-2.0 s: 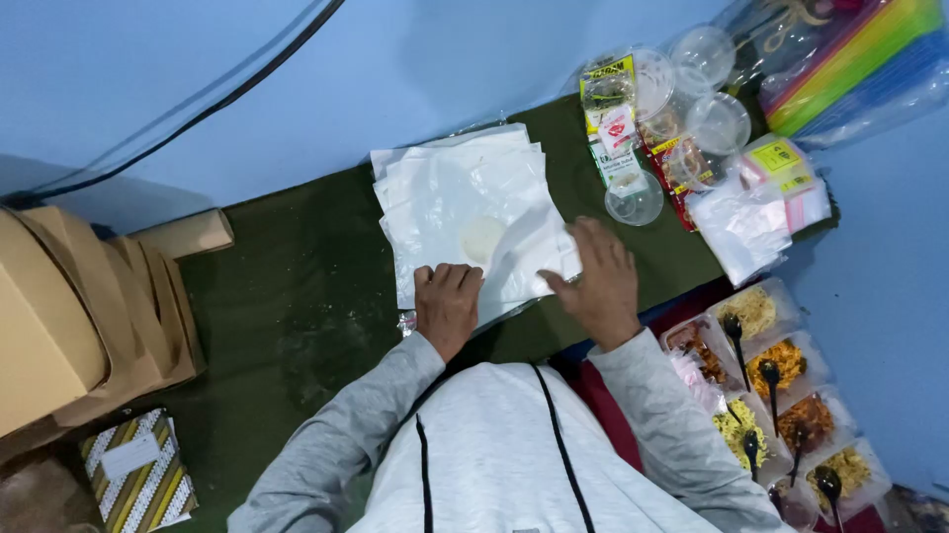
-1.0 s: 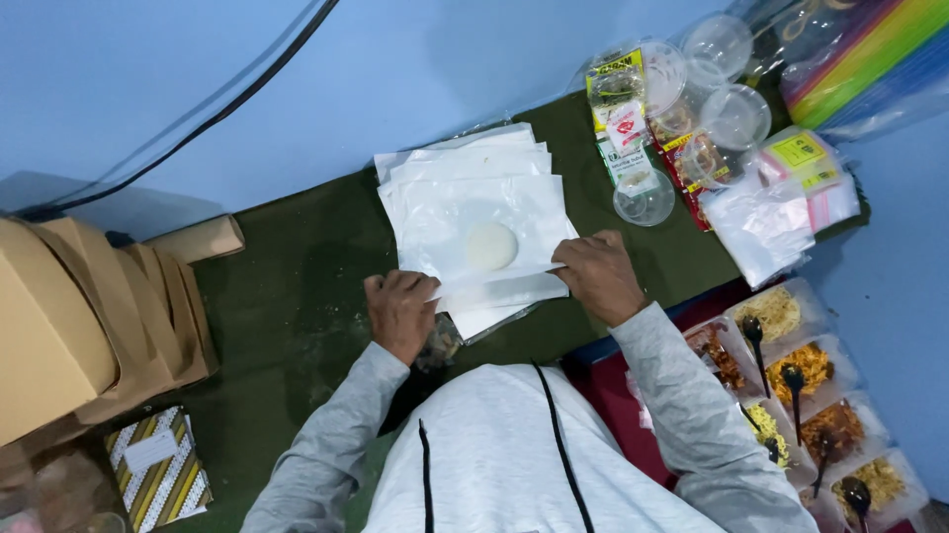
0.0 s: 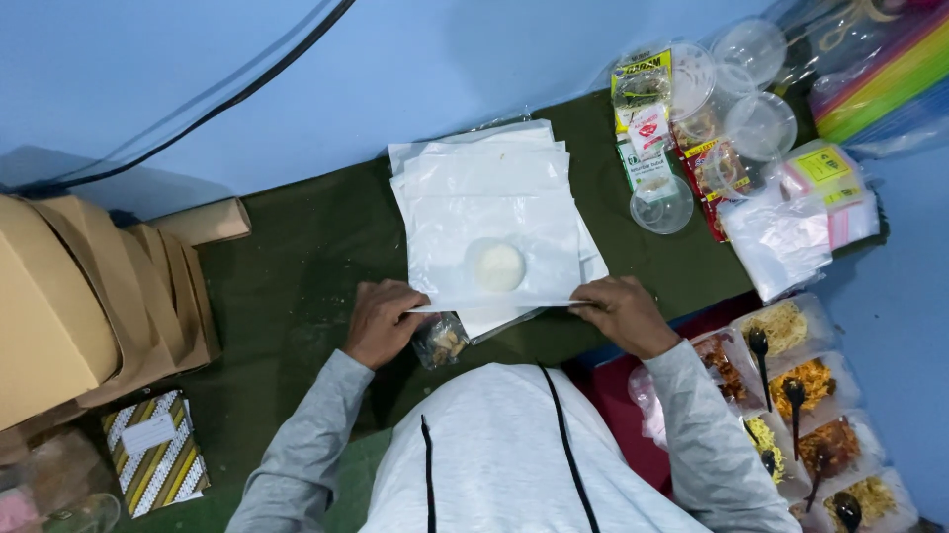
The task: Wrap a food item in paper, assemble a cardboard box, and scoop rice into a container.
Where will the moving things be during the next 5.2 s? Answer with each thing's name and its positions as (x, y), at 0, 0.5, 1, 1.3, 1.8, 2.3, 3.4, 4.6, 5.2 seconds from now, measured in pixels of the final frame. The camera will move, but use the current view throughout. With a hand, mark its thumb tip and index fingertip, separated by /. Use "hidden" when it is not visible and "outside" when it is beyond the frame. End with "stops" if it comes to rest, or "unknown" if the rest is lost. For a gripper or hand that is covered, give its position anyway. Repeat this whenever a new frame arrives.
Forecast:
white wrapping paper sheet: (494, 255) (494, 251) (495, 250) (495, 247) (494, 246) (491, 247) (488, 244) (492, 266) (497, 275)
left hand: (426, 312)/(426, 308) (426, 278)/(428, 267) (427, 254)/(414, 275) (424, 252)/(413, 274) (408, 239)/(402, 251) (510, 283)/(501, 251) (510, 288)/(505, 251) (512, 283)/(505, 254) (503, 274)/(498, 249)
right hand: (580, 308)/(572, 296) (579, 278)/(578, 280) (573, 264)/(578, 286) (570, 263)/(575, 284) (572, 262)/(572, 278) (572, 258)/(571, 273) (519, 211)/(519, 186) (516, 249)/(517, 249) (522, 265)/(519, 263)

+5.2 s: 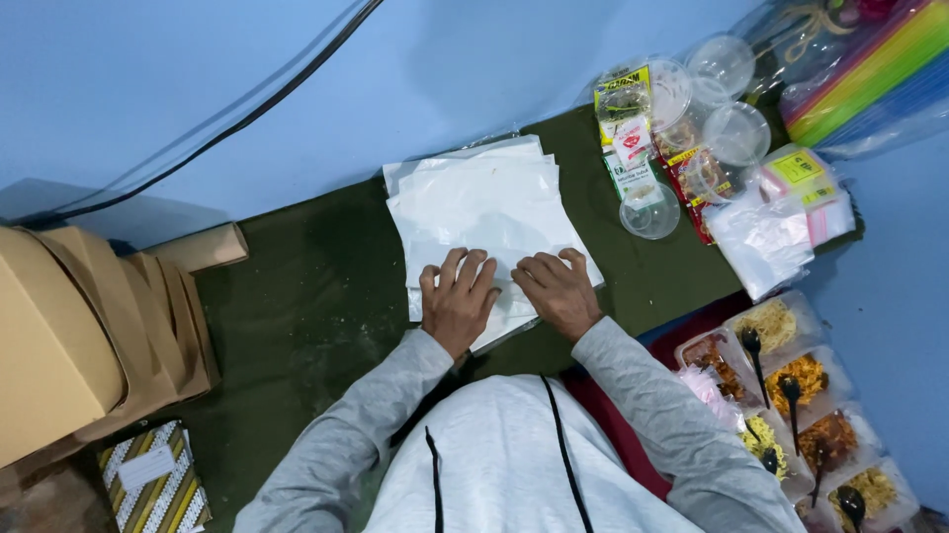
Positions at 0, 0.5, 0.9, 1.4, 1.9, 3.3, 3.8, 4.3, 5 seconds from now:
left hand: (502, 284)/(495, 260) (497, 290)/(495, 277) (497, 293)/(492, 275) (494, 292)/(491, 275) (492, 291)/(488, 274) (427, 282)/(440, 240) (419, 268)/(428, 263) (472, 260)/(478, 226) (490, 269)/(494, 272)
right hand: (519, 274)/(516, 273) (519, 281)/(515, 279) (549, 273)/(559, 242) (564, 287)/(573, 235) (566, 272)/(564, 247) (564, 275)/(565, 252) (566, 269)/(569, 254) (565, 266)/(570, 254) (581, 276)/(580, 245)

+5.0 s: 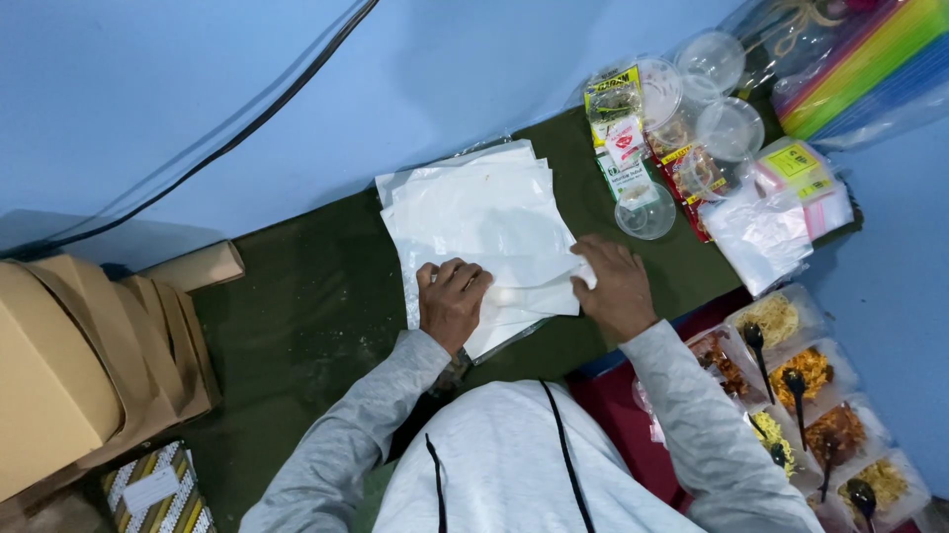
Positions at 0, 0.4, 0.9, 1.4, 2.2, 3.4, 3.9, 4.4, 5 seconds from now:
white wrapping paper sheet: (497, 292) (496, 294) (498, 296) (498, 301) (493, 285) (487, 282) (488, 282) (482, 283) (468, 278)
left hand: (484, 277)/(489, 279) (479, 277)/(485, 278) (516, 303)/(505, 270) (507, 297)/(502, 279) (509, 297)/(504, 287) (505, 295)/(513, 288) (504, 297)/(515, 287) (507, 297)/(514, 286) (531, 321)/(497, 297)
right hand: (577, 280)/(574, 249) (512, 289)/(515, 261) (515, 279)/(511, 277) (516, 293)/(508, 288) (539, 269)/(540, 252) (534, 276)/(548, 274) (536, 284)/(547, 269) (537, 281)/(542, 257) (509, 248)/(512, 250)

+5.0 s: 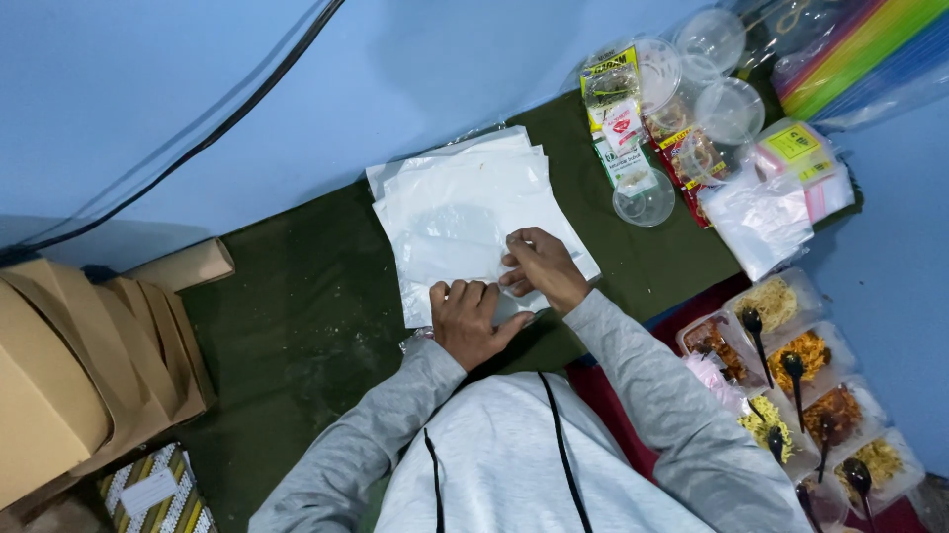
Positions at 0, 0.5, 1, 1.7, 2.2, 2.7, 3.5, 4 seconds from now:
left hand: (531, 314)/(496, 290) (497, 291)/(500, 284) (485, 287)/(495, 285) (473, 296)/(484, 287) (457, 295)/(456, 275) (485, 307)/(458, 302) (463, 301)/(465, 307) (445, 263)/(459, 238)
right hand: (507, 239)/(510, 240) (507, 245)/(501, 240) (507, 243)/(502, 236) (509, 260)/(509, 237) (492, 267)/(510, 265) (489, 268)/(509, 271) (498, 272)/(498, 250) (497, 267)/(495, 255)

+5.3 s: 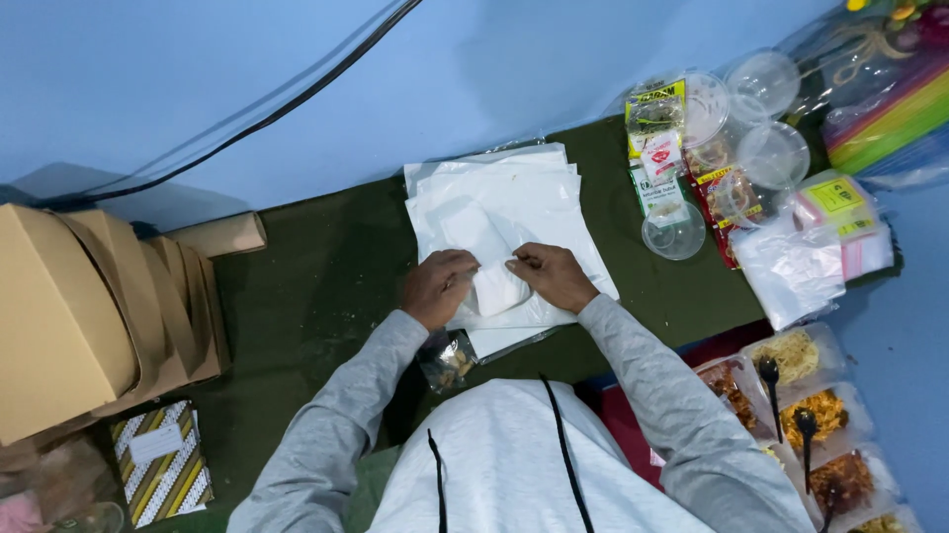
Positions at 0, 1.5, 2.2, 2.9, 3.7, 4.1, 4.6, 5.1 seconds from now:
left hand: (467, 270)/(476, 266) (505, 306)/(498, 279) stops
right hand: (512, 264)/(512, 259) (508, 242)/(510, 241) (485, 237)/(497, 231) (463, 206)/(470, 203) (468, 215)/(479, 209) (476, 220)/(481, 211) (483, 235)/(497, 237) (484, 236)/(498, 239)

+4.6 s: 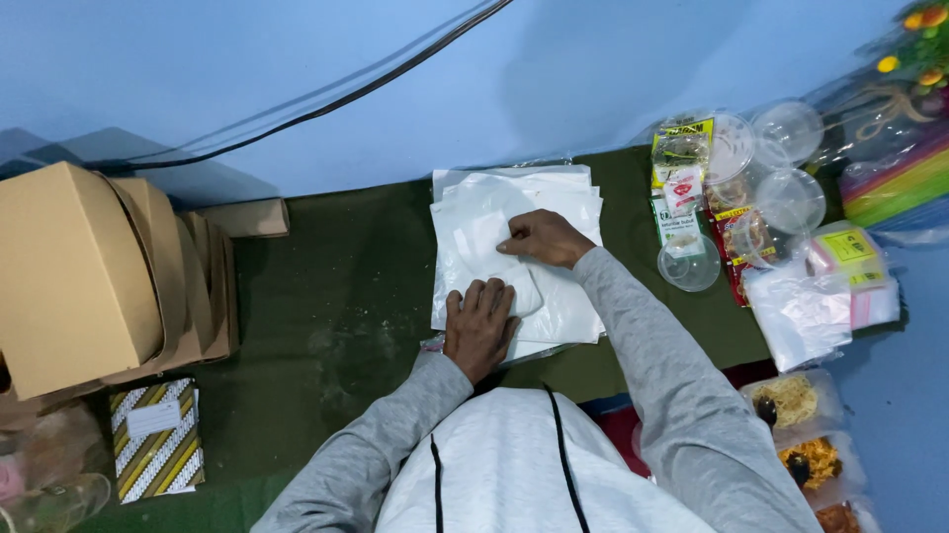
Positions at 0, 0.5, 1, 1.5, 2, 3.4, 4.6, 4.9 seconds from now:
white wrapping paper sheet: (498, 265) (496, 263) (512, 258) (508, 264) (510, 276) (505, 301) stops
left hand: (517, 317)/(513, 288) (516, 313)/(512, 286) (519, 298)/(509, 272) (517, 296)/(506, 271) (514, 294)/(504, 268) (492, 298)/(496, 300) (493, 293)/(482, 296) (494, 293)/(481, 296)
right hand: (503, 245)/(516, 248) (504, 246)/(516, 250) (515, 246)/(520, 245) (514, 256)/(523, 254) (518, 260)/(513, 252) (531, 302)/(520, 299) (517, 290)/(535, 258) (514, 295)/(531, 269)

